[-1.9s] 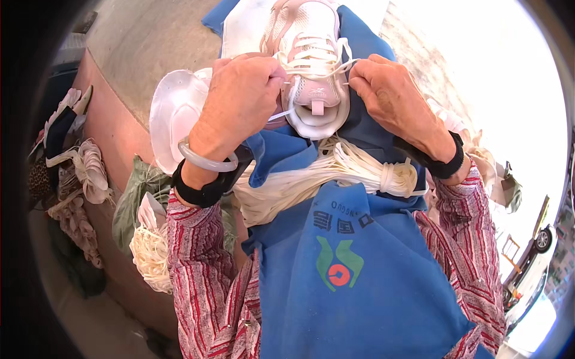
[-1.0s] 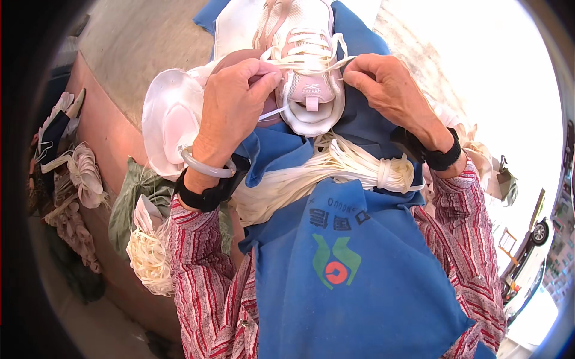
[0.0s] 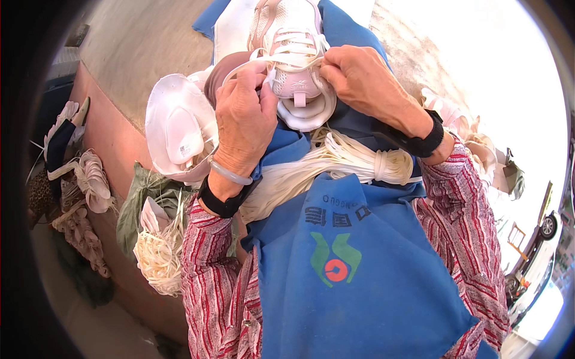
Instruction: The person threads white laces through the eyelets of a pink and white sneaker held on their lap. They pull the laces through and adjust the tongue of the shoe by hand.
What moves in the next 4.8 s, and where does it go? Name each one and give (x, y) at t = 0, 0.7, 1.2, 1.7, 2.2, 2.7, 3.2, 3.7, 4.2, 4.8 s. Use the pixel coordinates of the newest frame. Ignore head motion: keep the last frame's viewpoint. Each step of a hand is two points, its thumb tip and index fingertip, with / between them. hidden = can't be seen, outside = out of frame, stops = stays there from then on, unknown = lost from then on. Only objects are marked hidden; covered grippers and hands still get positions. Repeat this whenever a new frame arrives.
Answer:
pink and white sneaker upper: (296, 61) (298, 50) (296, 50) (299, 57) (299, 57) (300, 58) (301, 62) (298, 61) (275, 65) (216, 77)
white shoelace: (295, 57) (295, 57) (292, 57) (299, 55) (299, 56) (299, 57) (299, 57) (297, 60) (251, 51) (190, 58)
left hand: (271, 85)/(270, 71) (314, 88)/(320, 81) (326, 78)/(321, 74) (276, 13)/(279, 19) (258, 6)/(262, 12) (326, 124)/(321, 104) (331, 120)/(323, 104) (333, 113)/(327, 106) (254, 100)/(271, 75) (171, 98)/(192, 74)
right hand: (329, 68)/(334, 65) (334, 90)/(341, 81) (335, 86)/(340, 81) (351, 67)/(352, 51) (347, 31)/(344, 23) (316, 16)/outside (318, 12)/(323, 3) (343, 5)/(324, 5) (296, 44)/(298, 25) (291, 43)/(290, 19)

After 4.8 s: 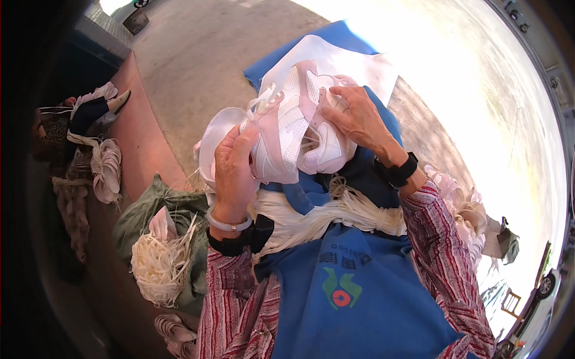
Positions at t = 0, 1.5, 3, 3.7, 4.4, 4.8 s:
pink and white sneaker upper: (282, 126) (288, 137) (237, 134) (227, 140) stops
white shoelace: (262, 104) (266, 142) hidden hidden hidden hidden
bundle of white shoelaces: (328, 215) (328, 215) (328, 215) (328, 215) (328, 215) (351, 209)
left hand: (249, 128)/(266, 117) (279, 168)/(286, 153) (264, 151)/(253, 128) (307, 144)/(315, 110) (316, 151)/(318, 113) (358, 184)/(370, 170)
right hand: (331, 115)/(332, 96) (330, 98)/(331, 91) (340, 135)/(334, 119) (344, 139)/(344, 128) (383, 141)/(384, 136) (414, 225)/(412, 222)

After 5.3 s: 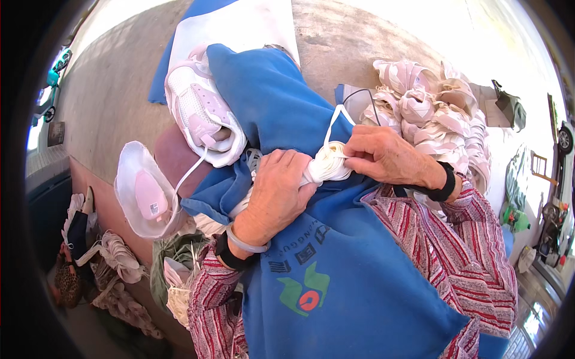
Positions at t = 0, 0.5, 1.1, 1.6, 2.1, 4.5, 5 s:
white shoelace: (343, 156) (362, 105) (358, 137) (355, 125) (353, 103) (197, 158) (198, 160)
bundle of white shoelaces: (283, 180) (289, 167) (286, 163) (289, 161) (291, 161) (249, 209) (249, 209)
left hand: (312, 185)/(310, 160) (328, 162)/(320, 136) (315, 156)/(311, 130) (325, 157)/(320, 126) (328, 156)/(322, 123) (164, 158)/(179, 153) (170, 156)/(185, 154)
right hand: (350, 163)/(352, 157) (374, 97)/(373, 93) (371, 123)/(373, 136) (350, 113)/(346, 118) (364, 93)/(361, 99) unknown

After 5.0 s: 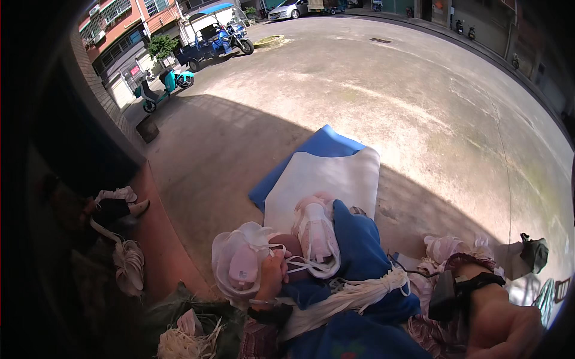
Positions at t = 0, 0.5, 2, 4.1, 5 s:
white shoelace: (296, 264) (301, 263) (312, 251) (329, 263) (331, 262)
left hand: (280, 249)/(289, 255) (282, 250)/(291, 254) (243, 258)/(261, 255) (283, 267)/(292, 263) (299, 232)/(293, 224)

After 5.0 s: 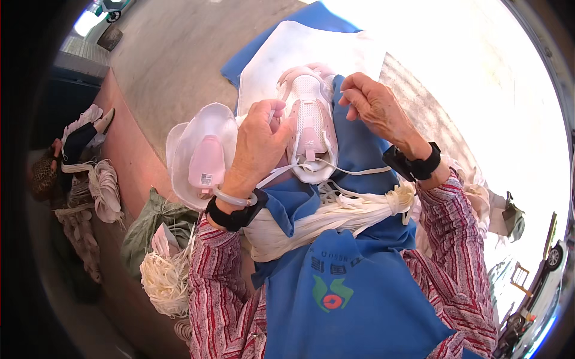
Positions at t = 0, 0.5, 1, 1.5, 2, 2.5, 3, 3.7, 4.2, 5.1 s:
left hand: (285, 117)/(276, 105) (302, 120)/(294, 100) (310, 107)/(305, 101) (310, 104)/(306, 100) (309, 102)/(305, 99) (309, 106)/(306, 103) (309, 102)/(307, 99) stops
right hand: (356, 88)/(347, 84) (329, 104)/(330, 102) (326, 103)/(326, 103) (329, 104)/(329, 103) (325, 100)/(326, 100) (322, 108)/(325, 107) (321, 106)/(321, 104) (320, 104)/(320, 103) (326, 103)/(325, 102) (325, 101)/(325, 100)

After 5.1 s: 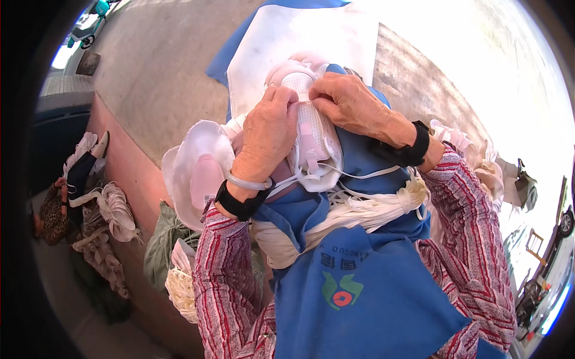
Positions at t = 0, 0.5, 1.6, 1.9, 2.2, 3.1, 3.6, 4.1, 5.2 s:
pink and white sneaker upper: (309, 131) (311, 131) (311, 135) (311, 134) (311, 138) (313, 137) (310, 132) (306, 141) (309, 150)
white shoelace: (336, 171) (336, 169) (335, 171) (336, 170) (334, 173) (336, 175) (335, 170) (298, 171) (314, 170)
left hand: (297, 103)/(294, 100) (296, 103)/(294, 100) (297, 106)/(295, 99) (295, 112)/(289, 104) (294, 115)/(288, 109) (299, 112)/(292, 112) (288, 114)/(287, 115) (253, 107)/(258, 95) (283, 130)/(291, 131)
right hand: (318, 101)/(318, 98) (317, 100)/(317, 98) (310, 102)/(308, 96) (308, 104)/(308, 99) (306, 109)/(299, 102) (311, 110)/(309, 106) (297, 113)/(295, 109) (266, 136)/(265, 138) (290, 132)/(284, 127)

